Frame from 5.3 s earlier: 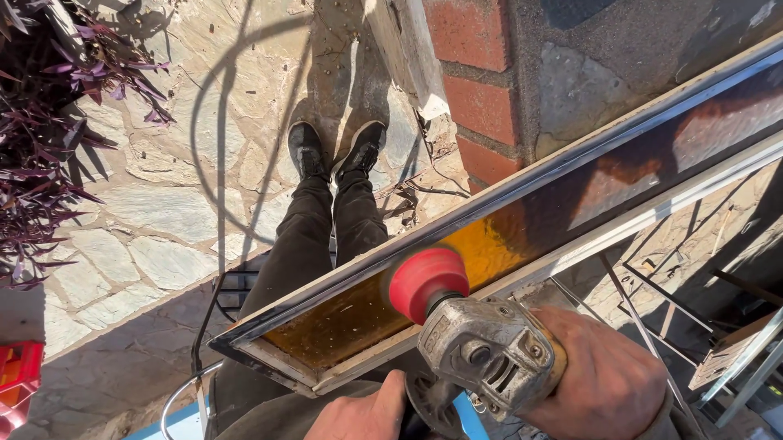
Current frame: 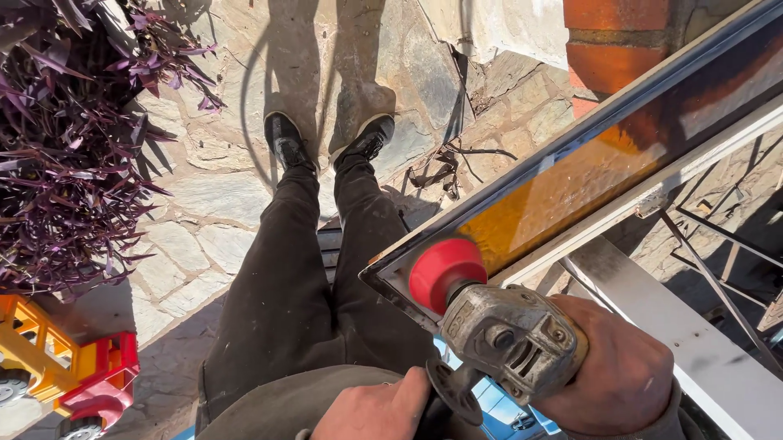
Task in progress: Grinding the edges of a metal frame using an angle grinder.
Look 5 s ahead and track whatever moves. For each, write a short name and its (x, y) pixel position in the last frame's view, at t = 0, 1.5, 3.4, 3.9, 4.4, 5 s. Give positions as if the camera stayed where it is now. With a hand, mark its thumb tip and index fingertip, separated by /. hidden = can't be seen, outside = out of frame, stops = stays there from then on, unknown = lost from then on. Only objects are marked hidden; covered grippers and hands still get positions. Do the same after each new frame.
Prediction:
angle grinder with red cup brush: (502, 332) (549, 303) (580, 277) (574, 278) (622, 251) (604, 258)
left hand: (416, 408)/(419, 379) (490, 419)/(456, 351) unknown
right hand: (502, 353)/(550, 303) (557, 335)/(619, 268) (579, 311)/(623, 248) (601, 297)/(646, 234) (622, 297)/(665, 228) (637, 290)/(677, 218)

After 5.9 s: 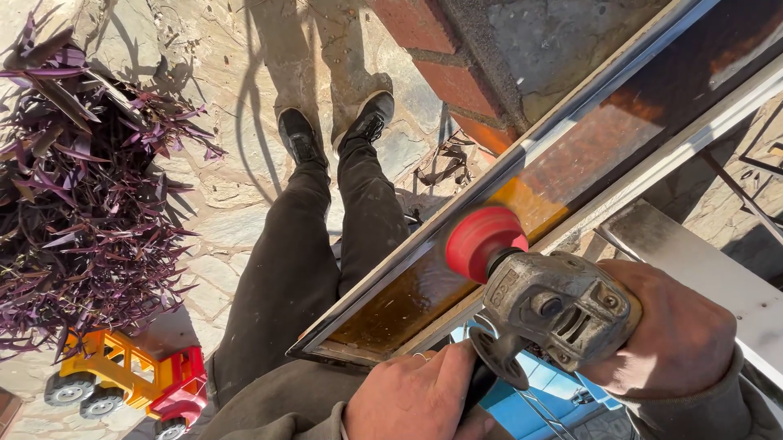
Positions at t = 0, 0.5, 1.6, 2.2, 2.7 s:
angle grinder with red cup brush: (547, 299) (526, 314) (534, 307) (545, 301) (557, 293)
left hand: (481, 426)/(457, 356) (457, 419)/(433, 378) (487, 414)/(449, 367) (476, 379)/(464, 350) (485, 375)/(468, 340)
right hand: (552, 330)/(599, 273) (527, 344)/(571, 288) (544, 337)/(589, 275) (566, 331)/(605, 266) (579, 314)/(625, 256)

